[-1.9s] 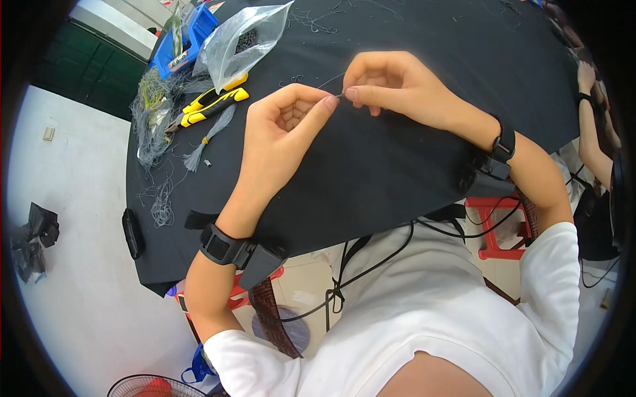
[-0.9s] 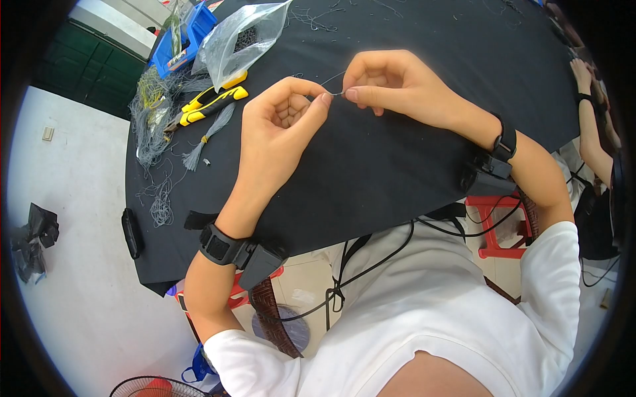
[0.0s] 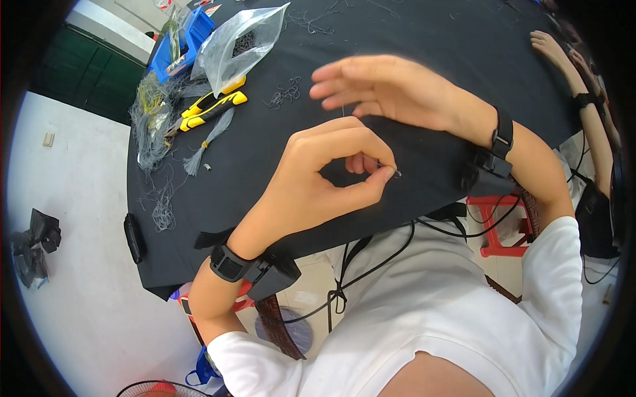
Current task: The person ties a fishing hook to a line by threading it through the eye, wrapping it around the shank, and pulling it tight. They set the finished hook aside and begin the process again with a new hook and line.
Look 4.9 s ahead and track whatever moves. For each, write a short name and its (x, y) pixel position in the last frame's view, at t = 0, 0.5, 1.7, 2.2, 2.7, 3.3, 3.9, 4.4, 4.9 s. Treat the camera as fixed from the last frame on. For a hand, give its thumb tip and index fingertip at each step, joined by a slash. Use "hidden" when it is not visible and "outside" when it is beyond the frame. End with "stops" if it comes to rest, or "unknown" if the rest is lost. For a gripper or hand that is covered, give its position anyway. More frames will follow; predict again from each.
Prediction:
thin gray fishing line: (343, 109) (362, 75) (365, 150) (380, 147) (365, 160) (355, 136) (350, 140) (343, 148) (341, 150)
small dark metal fishing hook: (397, 173) (363, 128) (349, 114) (350, 115) (340, 105) (344, 111) stops
left hand: (377, 169)/(380, 163) (350, 126)/(350, 121) (330, 118)/(334, 112) (333, 117)/(337, 111) (323, 110)/(325, 103) (325, 118)/(331, 109) (328, 112)/(327, 101) (329, 111)/(332, 106) (334, 115)/(332, 114)
right hand: (349, 63)/(321, 86) (393, 15)/(379, 31) (377, 123)/(404, 118) (362, 81)/(340, 84) (353, 98)/(353, 99) (360, 104)/(362, 102) (354, 107)/(356, 106) (352, 118)/(352, 117) unknown

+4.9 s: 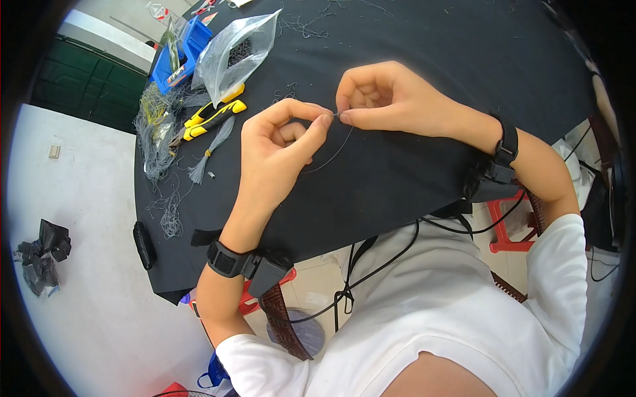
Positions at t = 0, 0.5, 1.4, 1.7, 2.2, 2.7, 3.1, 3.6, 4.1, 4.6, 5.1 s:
thin gray fishing line: (336, 155) (336, 148) (326, 150) (323, 165) (316, 136) (324, 127) (328, 121) (340, 106) (339, 148) (338, 162) (332, 162)
small dark metal fishing hook: (337, 115) (332, 113) (325, 105) (338, 112) (322, 103) (328, 106) (326, 106) (336, 112) (341, 110) (335, 105) (332, 105)
left hand: (327, 120)/(326, 119) (323, 116)/(324, 113) (314, 103)/(317, 103) (326, 106)/(331, 108) (311, 107)/(312, 100) (316, 111)/(316, 103) (312, 112)/(313, 106) (320, 120)/(322, 109) (323, 118)/(325, 107) (324, 109)/(328, 101) (317, 106)/(319, 96)

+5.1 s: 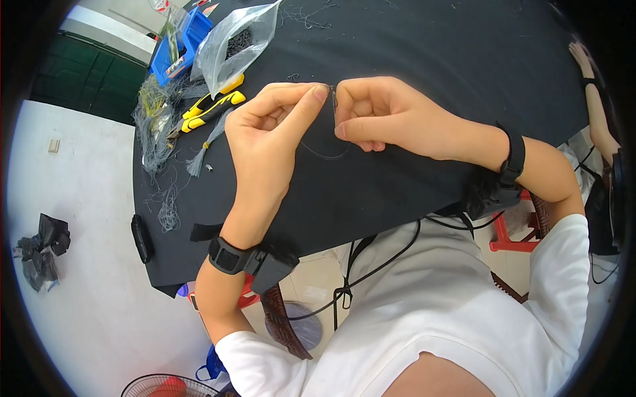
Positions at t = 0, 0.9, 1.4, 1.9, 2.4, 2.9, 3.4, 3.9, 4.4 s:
thin gray fishing line: (332, 158) (334, 124) (331, 122) (326, 127) (336, 122) (341, 125) (335, 130) (333, 124) (340, 116)
right hand: (338, 133)/(351, 132) (351, 113)/(352, 102) (350, 114)/(359, 108) (348, 132)/(358, 125) (353, 109)/(358, 102) (354, 103)/(358, 100) (353, 102)/(359, 101) (355, 108)/(359, 102) (358, 100)/(362, 94)

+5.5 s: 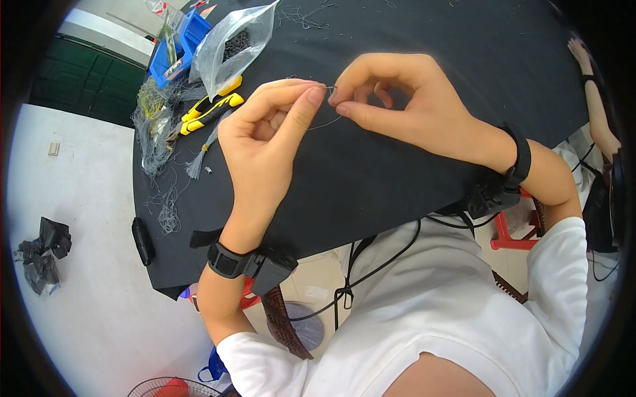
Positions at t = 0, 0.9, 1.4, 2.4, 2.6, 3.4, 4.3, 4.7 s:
thin gray fishing line: (326, 124) (338, 133) (329, 138) (342, 151) (344, 147) (343, 143) stops
small dark metal fishing hook: (333, 90) (343, 92) (326, 90) (332, 101) (338, 107) (327, 95) stops
right hand: (351, 111)/(347, 102) (348, 89)/(346, 88) (346, 107)/(345, 109) (343, 109)/(343, 108) (345, 103)/(343, 104) (346, 109)/(347, 108) (353, 83)/(345, 85) (353, 80)/(346, 84)

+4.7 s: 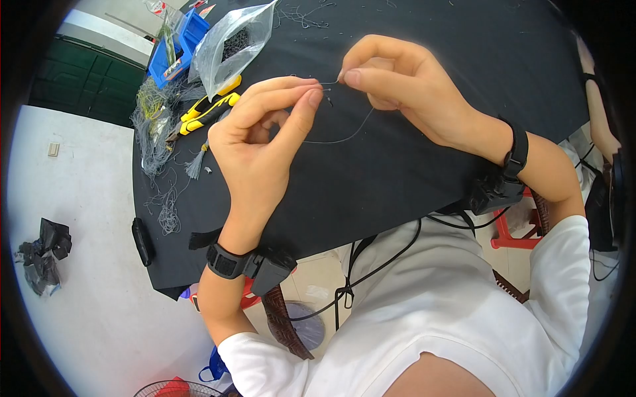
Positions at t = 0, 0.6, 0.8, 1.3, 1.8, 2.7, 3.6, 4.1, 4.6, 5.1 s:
thin gray fishing line: (346, 140) (340, 165) (340, 160) (340, 141) (342, 160) (329, 117) (355, 159) (343, 199) (342, 160) (351, 115)
small dark metal fishing hook: (329, 96) (331, 103) (332, 104) (323, 102) (332, 104) (319, 94) (348, 117) (340, 108) (325, 96) (342, 103)
left hand: (312, 103)/(312, 89) (318, 104)/(317, 95) (318, 104)/(316, 96) (314, 105)/(310, 98) (316, 102)/(312, 90) (308, 99)/(302, 91) (331, 123)/(328, 114) (326, 108)/(324, 95) (312, 99)/(307, 90) (330, 112)/(328, 103)
right hand: (353, 79)/(345, 84) (338, 114)/(333, 117) (343, 113)/(338, 117) (341, 96)/(337, 98) (340, 111)/(341, 116) (358, 105)/(353, 99) (350, 103)/(351, 109) (341, 136)/(350, 147) (348, 129)/(359, 129) (354, 93)/(362, 91)

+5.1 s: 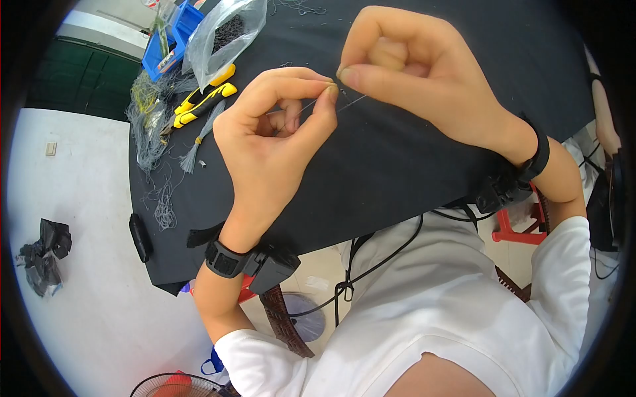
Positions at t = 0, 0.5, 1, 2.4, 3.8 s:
thin gray fishing line: (351, 103) (367, 92) (366, 136) (375, 114) (363, 91)
small dark metal fishing hook: (341, 90) (350, 99) (350, 102) (360, 107) (358, 103)
left hand: (328, 100)/(325, 91) (333, 107)/(330, 97) (331, 105)/(326, 91) (332, 114)/(333, 105) (340, 112)/(340, 101)
right hand: (354, 79)/(363, 77) (355, 57)/(359, 61) (351, 82)/(350, 88) (357, 74)/(368, 79) (356, 64)/(355, 58)

